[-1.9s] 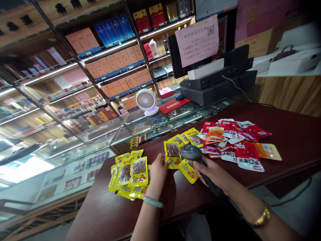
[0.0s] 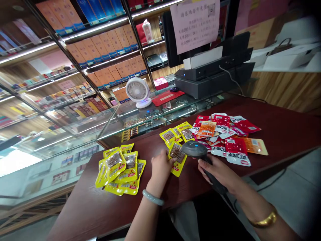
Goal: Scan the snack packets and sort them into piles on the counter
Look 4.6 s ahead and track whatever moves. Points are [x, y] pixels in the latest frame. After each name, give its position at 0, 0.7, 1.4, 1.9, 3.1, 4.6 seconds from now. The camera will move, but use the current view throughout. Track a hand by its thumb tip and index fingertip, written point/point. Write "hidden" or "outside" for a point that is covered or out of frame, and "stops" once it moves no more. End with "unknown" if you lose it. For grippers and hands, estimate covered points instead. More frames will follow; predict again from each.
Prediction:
handheld barcode scanner: [197, 151] [165, 165] [173, 157] [189, 149] [182, 149] [170, 155]
yellow snack packet: [177, 157] [106, 173] [117, 168] [117, 168] hidden hidden
yellow snack packet: [169, 137] [169, 137] [169, 137] [169, 137] [135, 149] hidden
yellow snack packet: [177, 132] [177, 132] [177, 132] [177, 132] [177, 132] [134, 150]
left hand: [174, 160]/[168, 156] [125, 165]/[118, 161] [145, 154]/[142, 151] [171, 142]/[162, 141] [136, 150]/[136, 147] [128, 150]/[127, 146]
right hand: [197, 159]/[200, 165] [164, 175]/[171, 178] [173, 166]/[176, 169] [188, 155]/[190, 159] [182, 155]/[184, 159] [169, 163]/[173, 165]

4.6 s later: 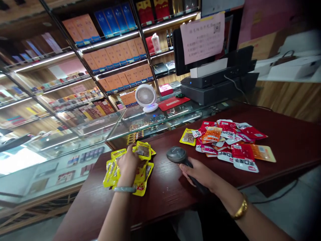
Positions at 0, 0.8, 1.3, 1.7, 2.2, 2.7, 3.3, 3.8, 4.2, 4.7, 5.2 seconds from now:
handheld barcode scanner: [179, 157] [206, 154] [206, 153] [182, 160] [160, 167] [195, 146] [223, 134] [211, 148] [214, 154] [225, 161] [213, 156]
yellow snack packet: [189, 137] [189, 137] [186, 140] [172, 144] [136, 157] stops
red and white snack packet: [198, 133] [198, 133] [198, 133] [198, 133] [198, 133] [198, 133] [191, 134] [186, 138] [181, 140] [171, 149] [171, 149]
red and white snack packet: hidden hidden hidden hidden hidden hidden [206, 146] [206, 146] [206, 146] [206, 146] [191, 142]
left hand: [137, 152]/[135, 148] [188, 137]/[180, 139] [182, 140]/[179, 139] [164, 147]/[164, 145] [131, 156]/[133, 154] [165, 145]/[163, 140] [192, 139]/[185, 133] [180, 141]/[179, 137] [177, 141]/[174, 137] [201, 144]/[195, 148] [180, 139]/[179, 142]
right hand: [179, 164]/[182, 167] [206, 160]/[207, 166] [206, 159]/[205, 162] [181, 167]/[185, 172] [159, 176]/[166, 178] [195, 153]/[201, 157] [223, 138]/[224, 144] [207, 155]/[207, 157] [210, 162]/[211, 163] [222, 170]/[222, 171] [210, 164]/[211, 166]

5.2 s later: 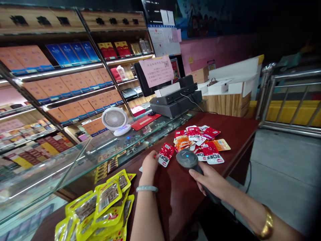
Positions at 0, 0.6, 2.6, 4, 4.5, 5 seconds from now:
handheld barcode scanner: [189, 161] [188, 162] [199, 160] [205, 163] [206, 164] [207, 167]
red and white snack packet: [166, 154] [151, 164] [147, 177] stops
orange snack packet: hidden hidden [185, 155] [185, 155] [185, 155] [185, 173]
left hand: [158, 156]/[158, 158] [146, 164]/[144, 166] [143, 163]/[142, 163] [184, 165]/[172, 155] [184, 159]/[179, 160] [186, 182]/[176, 165]
right hand: [188, 170]/[190, 172] [186, 169]/[191, 173] [199, 167]/[201, 172] [206, 170]/[204, 172] [207, 174]/[208, 176] [207, 176]/[206, 177]

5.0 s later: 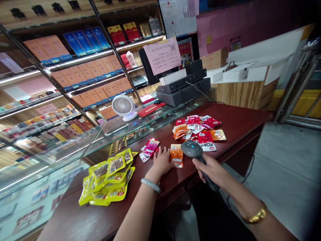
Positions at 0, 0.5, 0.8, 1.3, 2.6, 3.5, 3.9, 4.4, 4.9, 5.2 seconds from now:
handheld barcode scanner: [194, 151] [185, 158] [186, 157] [196, 149] [181, 155] [192, 150] [193, 149] [190, 147] [184, 153] [185, 153]
orange snack packet: [176, 155] [173, 158] [156, 152] [146, 156] [151, 158] [145, 149] [143, 163] stops
orange snack packet: [180, 131] [180, 131] [180, 131] [180, 131] [180, 131] [180, 131] [180, 131] [175, 142] [153, 150] [142, 154]
left hand: [177, 163]/[171, 149] [173, 167]/[167, 161] [157, 162]/[151, 157] [166, 142]/[162, 144] [152, 163]/[149, 166] [151, 155]/[149, 148] [177, 134]/[170, 139] [173, 151]/[169, 149] [149, 156]/[145, 157] [143, 156]/[135, 153]
right hand: [191, 159]/[192, 160] [185, 168]/[186, 169] [187, 167]/[188, 168] [195, 156]/[196, 159] [180, 163]/[183, 167] [191, 157]/[191, 159] [192, 155]/[191, 156] [189, 154]/[187, 155] [183, 161]/[183, 163] [184, 160]/[185, 163]

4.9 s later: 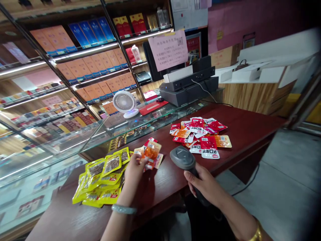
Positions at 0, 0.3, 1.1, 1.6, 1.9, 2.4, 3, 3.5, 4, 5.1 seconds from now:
handheld barcode scanner: [185, 161] [185, 160] [202, 150] [191, 158] [181, 166] [182, 164] [195, 156] [179, 167] [179, 163] [181, 160]
orange snack packet: [151, 153] [140, 156] [139, 158] [139, 158] [139, 158] [139, 158] [139, 158] hidden hidden hidden
orange snack packet: [182, 133] [182, 133] [186, 131] [169, 143] [153, 152] [147, 152] [139, 159] stops
red and white snack packet: [183, 139] [183, 139] [183, 139] [183, 139] [183, 139] [183, 139] [182, 138] [167, 151] [139, 152] [136, 152]
left hand: [147, 158]/[143, 159] [140, 157]/[133, 154] [179, 136]/[170, 127] [162, 141]/[156, 140] [147, 146]/[143, 145] [147, 148]/[142, 143] [171, 138]/[171, 141] [158, 150]/[159, 153] [129, 151]/[128, 155] [166, 127]/[165, 128]
right hand: [183, 171]/[183, 171] [184, 169]/[185, 170] [200, 157]/[201, 162] [190, 167]/[191, 169] [180, 177]/[183, 179] [181, 173]/[181, 173] [194, 163]/[193, 163] [177, 178]/[181, 180] [178, 173]/[179, 173] [181, 169]/[180, 169]

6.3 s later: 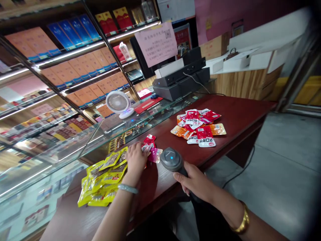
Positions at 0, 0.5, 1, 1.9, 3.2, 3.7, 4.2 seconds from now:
handheld barcode scanner: [173, 162] [194, 146] [187, 151] [160, 173] [227, 149] [216, 154] [206, 158]
orange snack packet: [182, 133] [181, 131] [171, 139] [144, 172] [140, 172] stops
red and white snack packet: [205, 137] [205, 137] [205, 137] [205, 137] [204, 133] [189, 153] [185, 156]
left hand: [146, 148]/[143, 144] [178, 131]/[173, 136] [165, 139]/[164, 141] [147, 176]/[141, 162] [214, 152]/[212, 136] [193, 157]/[181, 149] [185, 161]/[176, 155]
right hand: [172, 173]/[174, 173] [192, 154]/[193, 155] [187, 159]/[187, 159] [158, 186]/[162, 182] [226, 158]/[228, 164] [216, 163]/[221, 170] [206, 166]/[211, 172]

